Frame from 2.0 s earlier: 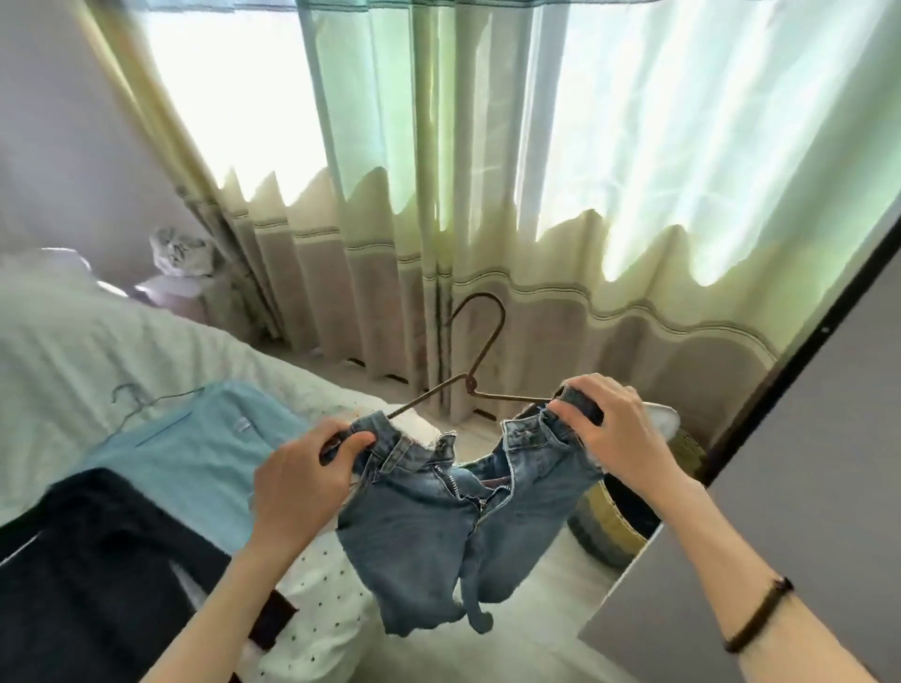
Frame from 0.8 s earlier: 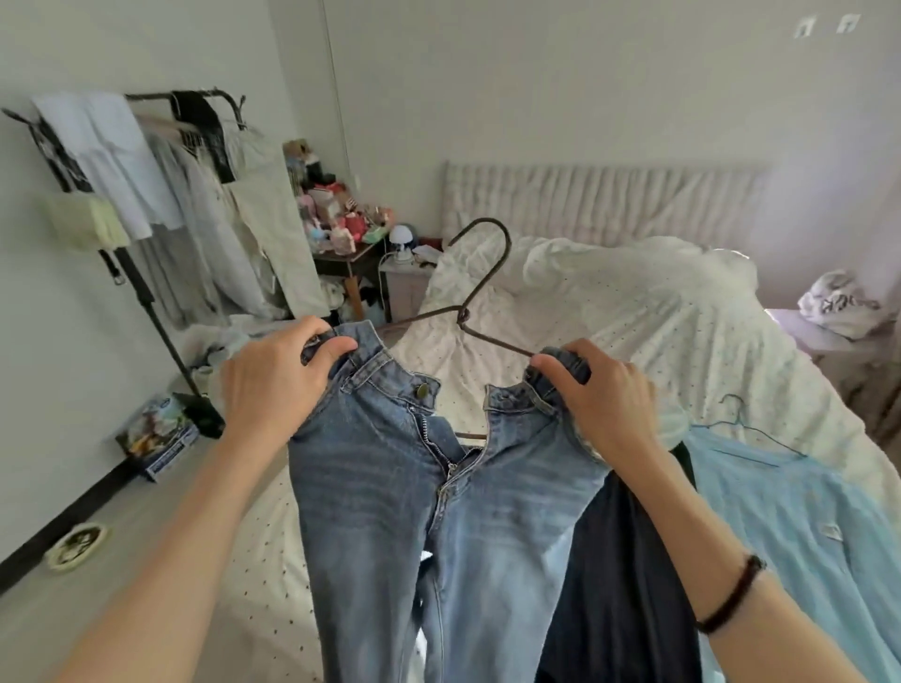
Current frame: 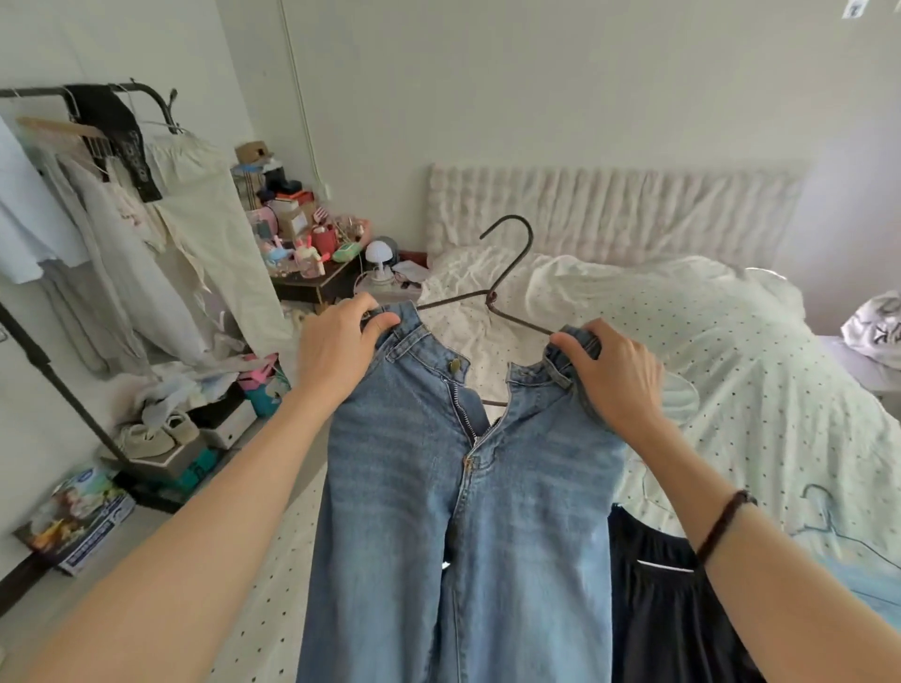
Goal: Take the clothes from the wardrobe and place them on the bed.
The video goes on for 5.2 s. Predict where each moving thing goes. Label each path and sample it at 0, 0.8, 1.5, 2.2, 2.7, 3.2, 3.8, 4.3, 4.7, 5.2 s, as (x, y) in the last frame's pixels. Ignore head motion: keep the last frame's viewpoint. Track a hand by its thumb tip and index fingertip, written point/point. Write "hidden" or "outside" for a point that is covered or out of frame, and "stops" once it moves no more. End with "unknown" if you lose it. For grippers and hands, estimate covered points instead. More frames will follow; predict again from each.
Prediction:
blue jeans on dark hanger: (465, 514) (483, 620) (466, 670) stops
left hand: (393, 308)/(373, 312) (449, 434)/(440, 436) (456, 489)/(452, 469) (549, 615)/(550, 553) unknown
right hand: (557, 327)/(582, 336) (532, 453)/(546, 461) (522, 509)/(535, 485) outside/(696, 645) unknown

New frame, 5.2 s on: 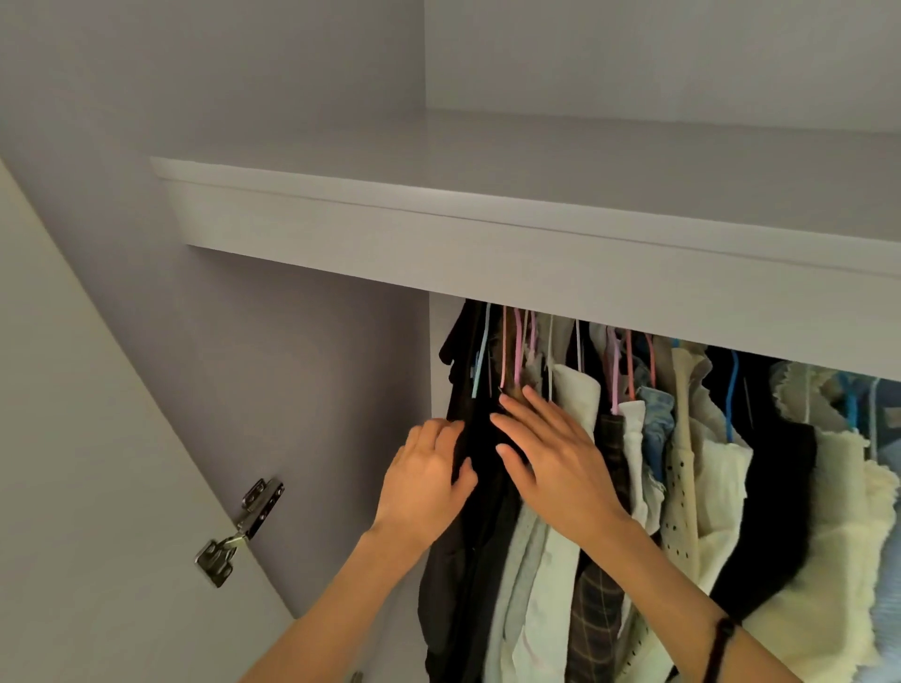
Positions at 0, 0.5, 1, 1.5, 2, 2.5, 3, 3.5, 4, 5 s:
black butterfly-print T-shirt on light blue hanger: (443, 563) (404, 535) (387, 586) (343, 681) outside outside hidden hidden hidden hidden
left hand: (470, 453)/(464, 420) (434, 368)/(434, 372) (395, 415)/(403, 420) (373, 520)/(378, 522) (306, 579)/(297, 513) outside unknown
right hand: (503, 441)/(496, 417) (494, 441)/(488, 415) (467, 409)/(464, 390) (382, 388)/(368, 385) (411, 506)/(415, 556) outside unknown

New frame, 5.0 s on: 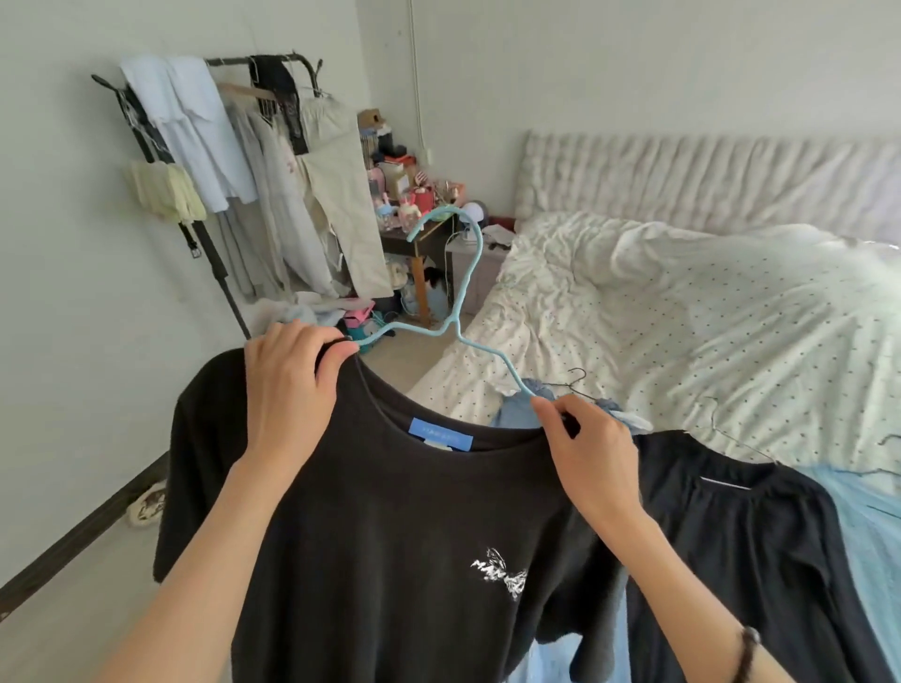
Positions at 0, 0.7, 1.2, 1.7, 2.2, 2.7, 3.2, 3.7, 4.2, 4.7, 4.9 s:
black butterfly-print T-shirt on light blue hanger: (408, 563) (472, 400) (491, 438) (483, 440) stops
left hand: (345, 340)/(332, 340) (471, 278)/(465, 281) (491, 343)/(486, 345) (510, 351)/(513, 333) (600, 381)/(615, 363) outside unknown
right hand: (537, 398)/(546, 424) (554, 308)/(555, 324) (553, 367)/(558, 376) (556, 367)/(570, 358) (654, 402)/(701, 397) unknown

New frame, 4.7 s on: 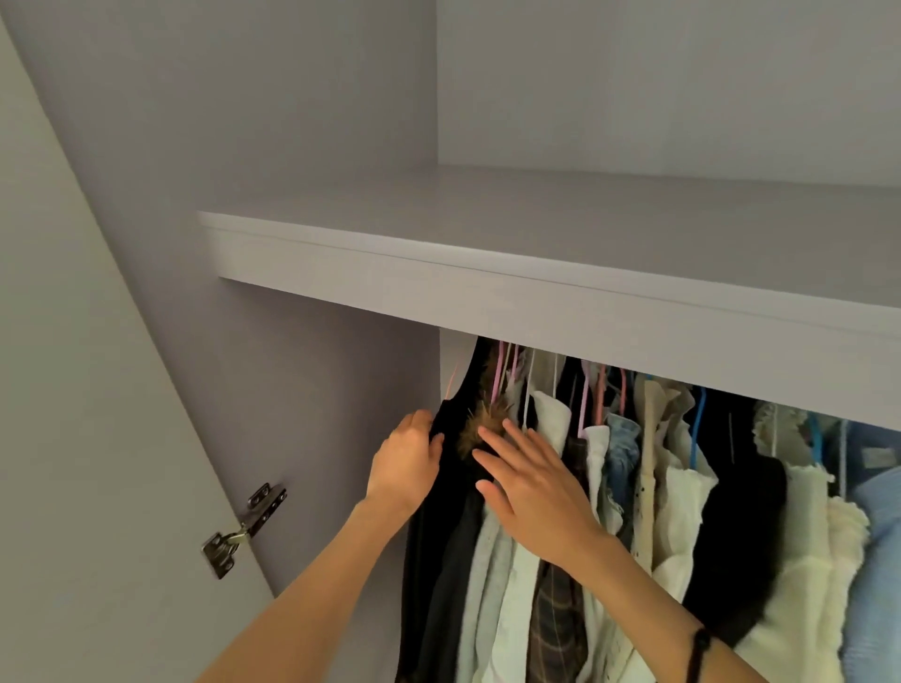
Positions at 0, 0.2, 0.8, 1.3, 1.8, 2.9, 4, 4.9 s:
black long-sleeved top on thin pink hanger: (429, 542) (438, 526) (400, 560) (418, 626) outside hidden hidden hidden
left hand: (434, 430)/(433, 422) (439, 398)/(432, 410) (382, 456)/(376, 472) (314, 524)/(322, 487) (354, 516)/(364, 516) unknown
right hand: (482, 464)/(483, 471) (487, 466)/(485, 468) (432, 400)/(448, 370) (379, 453)/(371, 475) (461, 526)/(452, 564) unknown

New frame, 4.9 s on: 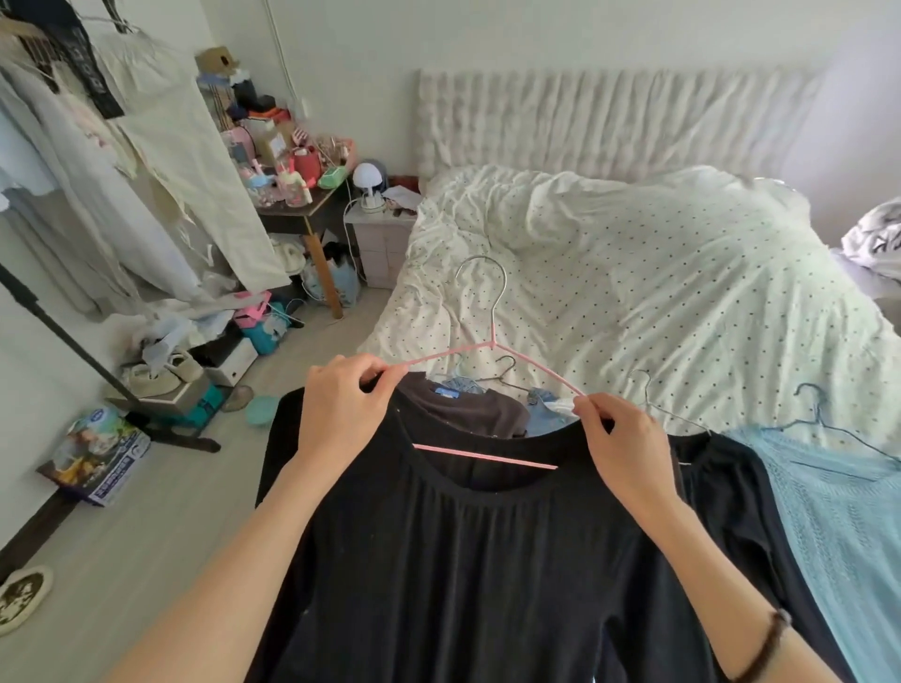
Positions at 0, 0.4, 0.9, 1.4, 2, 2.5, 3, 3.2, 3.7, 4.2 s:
black long-sleeved top on thin pink hanger: (465, 591) (472, 457) (445, 415) (454, 456) (457, 451) (457, 451) hidden hidden hidden hidden
left hand: (403, 362)/(392, 372) (435, 302)/(425, 311) (426, 305)/(419, 312) (444, 361)/(441, 354) (488, 400)/(482, 375) outside unknown
right hand: (582, 398)/(575, 411) (559, 340)/(555, 354) (515, 334)/(513, 348) (511, 386)/(520, 388) (554, 423)/(581, 401) outside unknown

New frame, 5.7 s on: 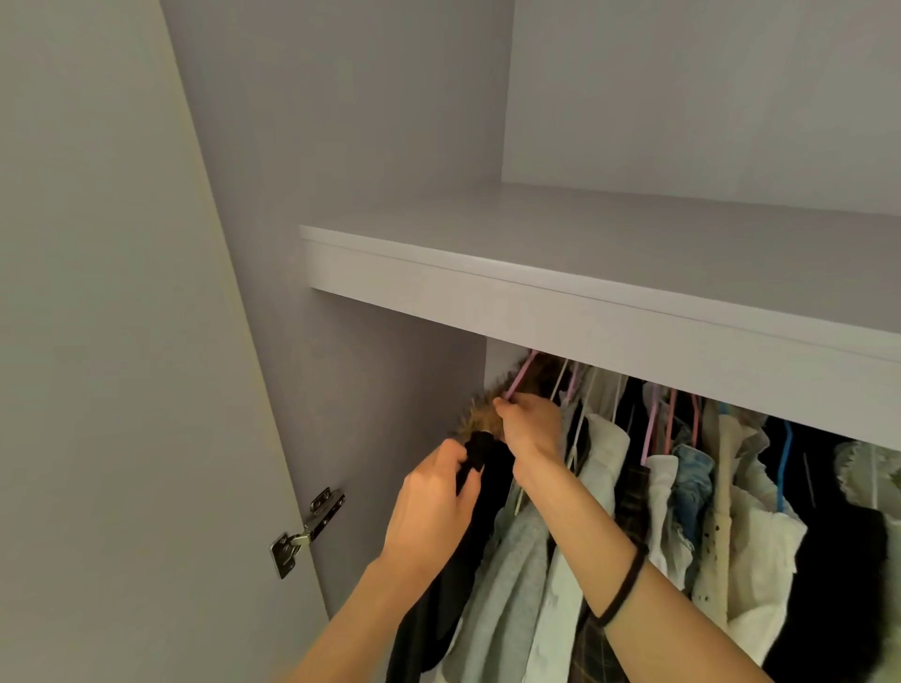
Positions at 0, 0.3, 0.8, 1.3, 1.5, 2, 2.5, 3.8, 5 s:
black fur-trimmed jacket on pink hanger: (462, 556) (467, 540) (500, 624) outside outside outside outside hidden hidden
left hand: (475, 463)/(465, 472) (469, 463)/(456, 471) (405, 493)/(411, 480) (432, 520)/(434, 513) (392, 584)/(389, 583) outside unknown
right hand: (498, 395)/(490, 401) (488, 384)/(480, 379) (500, 497)/(483, 489) (590, 590)/(571, 589) (579, 602)/(558, 599) outside unknown

